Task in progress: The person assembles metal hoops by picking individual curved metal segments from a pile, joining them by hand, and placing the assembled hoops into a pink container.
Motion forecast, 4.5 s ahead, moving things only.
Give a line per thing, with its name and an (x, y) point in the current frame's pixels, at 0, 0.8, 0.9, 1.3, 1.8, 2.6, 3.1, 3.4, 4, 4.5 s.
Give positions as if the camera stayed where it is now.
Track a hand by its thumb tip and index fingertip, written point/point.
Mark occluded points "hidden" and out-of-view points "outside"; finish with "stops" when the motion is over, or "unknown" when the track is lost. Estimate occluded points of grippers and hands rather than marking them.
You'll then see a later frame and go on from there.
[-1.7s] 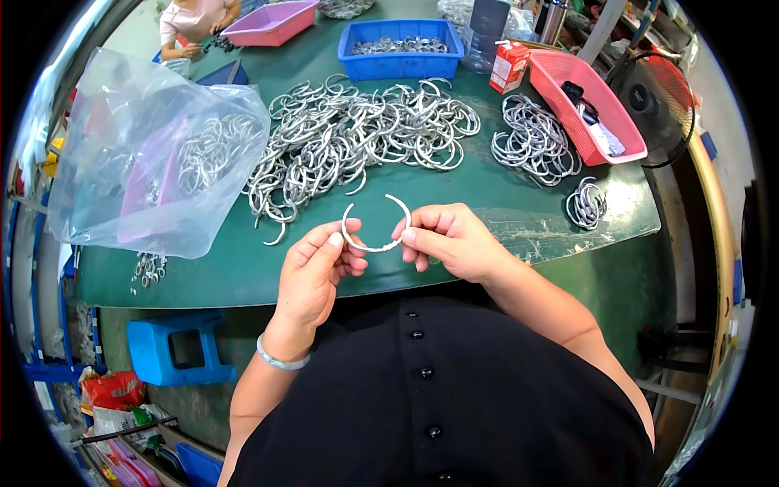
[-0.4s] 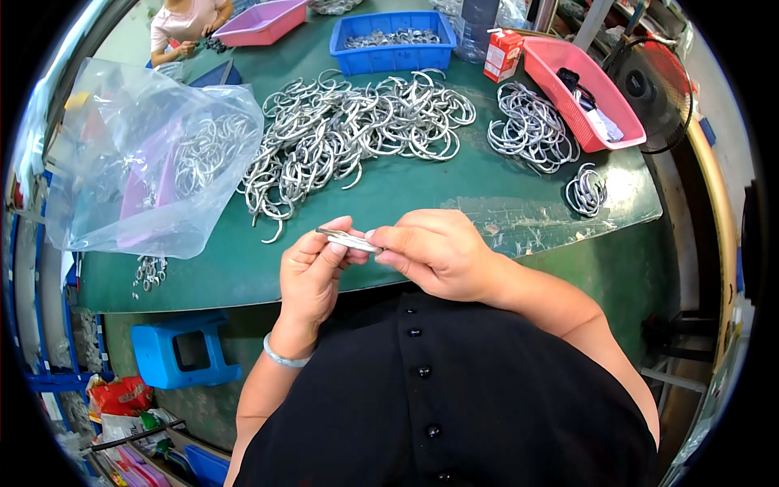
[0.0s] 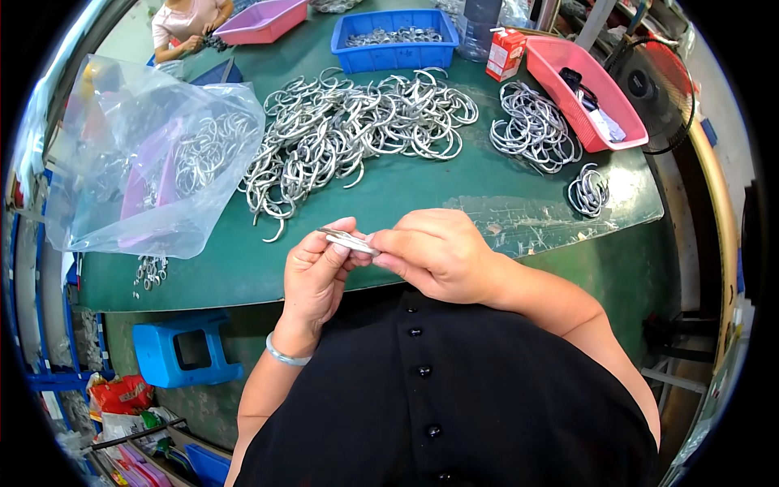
silver open metal hoop: (351, 241) (402, 254) (402, 253) (386, 252) (79, 238) hidden hidden hidden hidden hidden
silver open metal hoop: hidden hidden hidden hidden hidden hidden hidden hidden (425, 84) (396, 107)
left hand: (341, 242)/(348, 220) (369, 280)/(379, 266) (368, 281)/(378, 266) (358, 275)/(359, 270) (113, 260)/(97, 252) (149, 260)/(142, 241) (208, 246)/(182, 217) (134, 209)/(128, 205) (182, 252)/(168, 241) (288, 278)/(287, 272)
right hand: (385, 258)/(380, 242) (405, 229)/(399, 208) (406, 228)/(398, 208) (401, 235)/(393, 217) (425, 158)/(433, 149) (434, 112)/(431, 104) (424, 90)/(422, 87) (421, 88)/(421, 85) (426, 82)/(422, 85) (419, 110)/(413, 114)

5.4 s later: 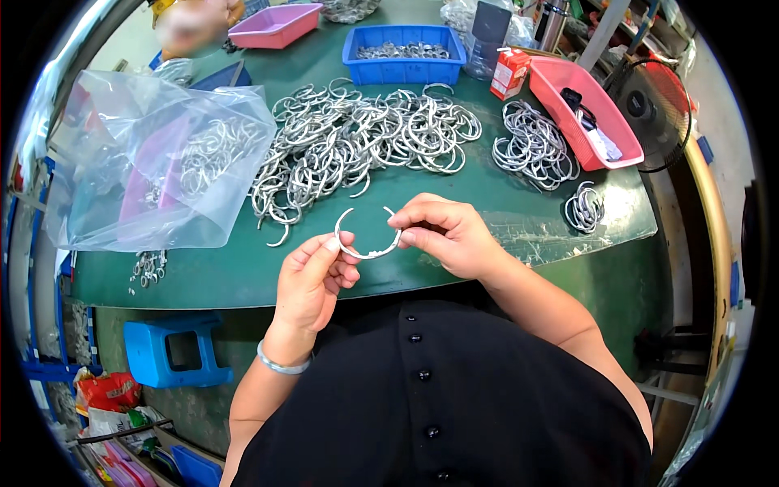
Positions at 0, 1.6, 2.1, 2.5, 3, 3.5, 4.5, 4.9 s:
silver open metal hoop: hidden hidden (435, 139) (388, 195) (380, 216) (375, 220) (365, 238) (364, 241)
left hand: (331, 241)/(348, 239) (356, 264)/(360, 252) (357, 263)/(361, 252) (364, 248)/(380, 237) (351, 239)/(362, 237) (347, 240)/(356, 242) (353, 242)/(367, 239) (348, 241)/(362, 236)
right hand: (407, 238)/(394, 226) (424, 158)/(428, 154) (433, 137)/(432, 140) (406, 209)/(400, 210) (397, 241)/(386, 235) (405, 226)/(394, 232) (386, 264)/(388, 255) (391, 262)/(394, 252)

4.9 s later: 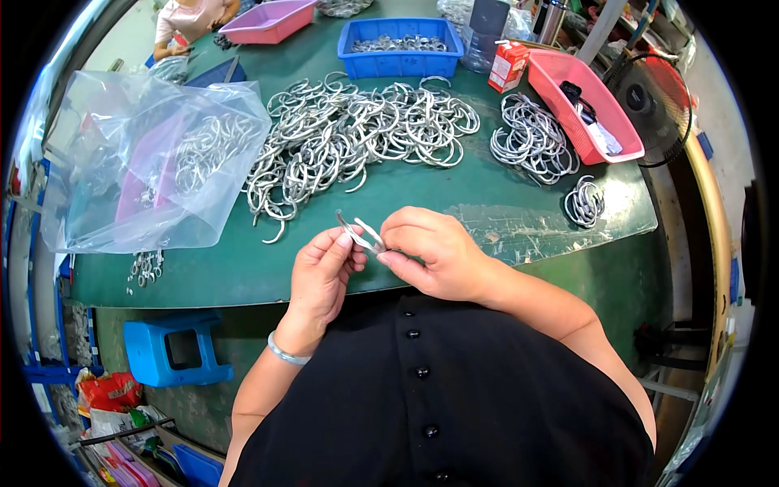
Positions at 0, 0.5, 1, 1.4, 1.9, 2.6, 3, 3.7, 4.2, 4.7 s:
silver open metal hoop: (360, 235) (381, 231) (395, 226) (377, 221) (375, 224) (330, 265) (319, 263) (134, 321) hidden hidden
large clear plastic bag of hoops: (155, 163) (155, 163) (155, 163) (155, 163) (155, 163) (155, 163) (155, 163) (155, 163) (155, 163) (151, 132)
left hand: (344, 236)/(358, 230) (354, 248)/(352, 232) (378, 256)/(371, 245) (349, 230)/(352, 229) (341, 228)/(351, 233) (345, 240)/(356, 243) (340, 241)/(351, 243) (103, 262)/(108, 244) (133, 196)/(109, 180) (101, 94)/(97, 103)
right hand: (387, 257)/(390, 246) (404, 232)/(398, 223) (401, 231)/(391, 235) (400, 236)/(392, 244) (401, 243)/(393, 248) (400, 262)/(392, 260) (403, 254)/(397, 254) (416, 243)/(410, 245) (423, 203)/(418, 199) (416, 148)/(420, 139)

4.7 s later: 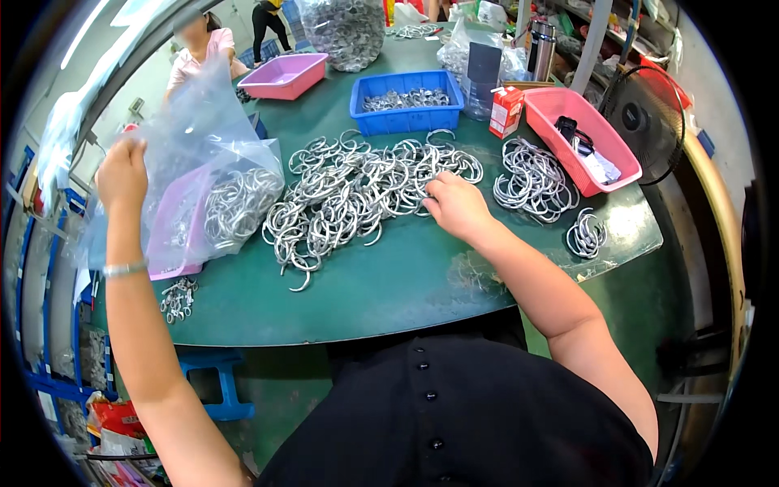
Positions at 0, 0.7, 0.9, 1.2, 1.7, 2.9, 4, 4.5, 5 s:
silver open metal hoop: hidden hidden hidden hidden (463, 173) (383, 267) (382, 265) (384, 268) (405, 281)
left hand: (141, 142)/(137, 149) (146, 98)/(141, 110) (146, 122)/(141, 130) (146, 144)/(130, 123) (286, 241)/(278, 218) (387, 281)/(389, 268) (351, 273)/(363, 270) (353, 275)/(365, 270) (389, 301)/(392, 286)
right hand: (428, 202)/(432, 193) (444, 189)/(447, 186) (444, 188)/(447, 185) (448, 180)/(452, 179) (465, 176)/(464, 180) (397, 287)/(393, 277) (421, 259)/(409, 252) (421, 262)/(411, 256) (421, 267)/(412, 263)

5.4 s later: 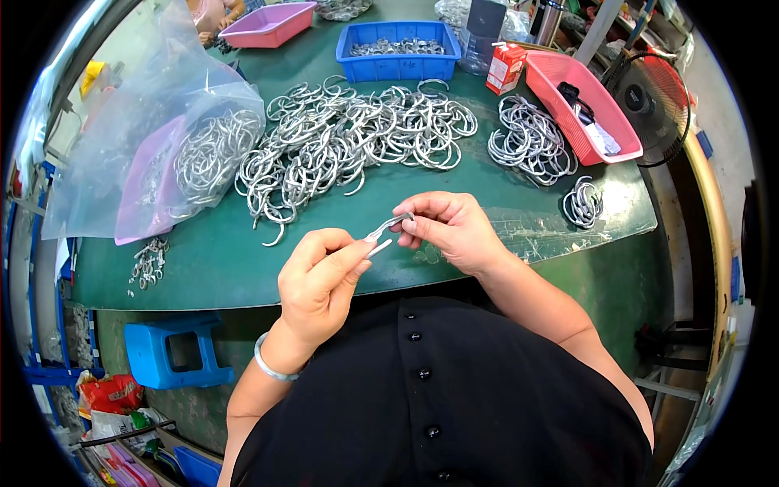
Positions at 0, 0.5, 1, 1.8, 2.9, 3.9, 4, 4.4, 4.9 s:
silver open metal hoop: (387, 233) (366, 239) (357, 245) (371, 227) (370, 227) (355, 254) (357, 252) (142, 188) (67, 112)
left hand: (364, 261)/(369, 242) (333, 244)/(337, 222) (345, 243)/(355, 225) (342, 244)/(356, 233) (343, 242)/(353, 233) (337, 243)/(335, 223) (338, 242)/(337, 226) (159, 187)/(156, 176) (55, 115)/(60, 116)
right hand: (407, 223)/(396, 214) (404, 245)/(397, 235) (383, 269)/(383, 258) (400, 216)/(390, 225) (397, 220)/(392, 225) (391, 271)/(386, 258) (392, 268)/(386, 254) (405, 251)/(401, 240) (406, 250)/(402, 242)

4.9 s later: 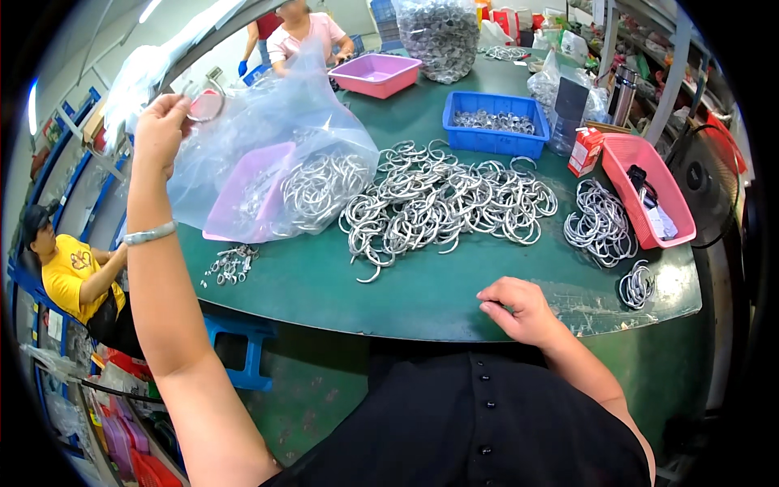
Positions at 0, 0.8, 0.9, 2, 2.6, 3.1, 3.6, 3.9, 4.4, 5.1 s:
silver open metal hoop: hidden hidden hidden hidden (515, 174) (526, 186) (458, 252) (451, 264) (450, 274) (452, 282)
large clear plastic bag of hoops: (268, 156) (279, 159) (268, 165) (282, 171) stops
left hand: (190, 97)/(193, 100) (272, 144)/(272, 138) (263, 133)/(261, 126) (378, 285)/(378, 266) (419, 315)/(421, 301) (430, 320)/(431, 306) (441, 286)/(450, 271) (428, 280)/(440, 281) (420, 280)/(432, 290) (424, 280)/(434, 293)
right hand: (486, 306)/(484, 298) (487, 305)/(486, 297) (486, 306)/(484, 299) (532, 199)/(536, 199) (527, 190)/(530, 191) (533, 201)/(536, 202) (475, 263)/(469, 267) (477, 275)/(465, 266) (488, 273)/(474, 270) (481, 281)/(477, 282)

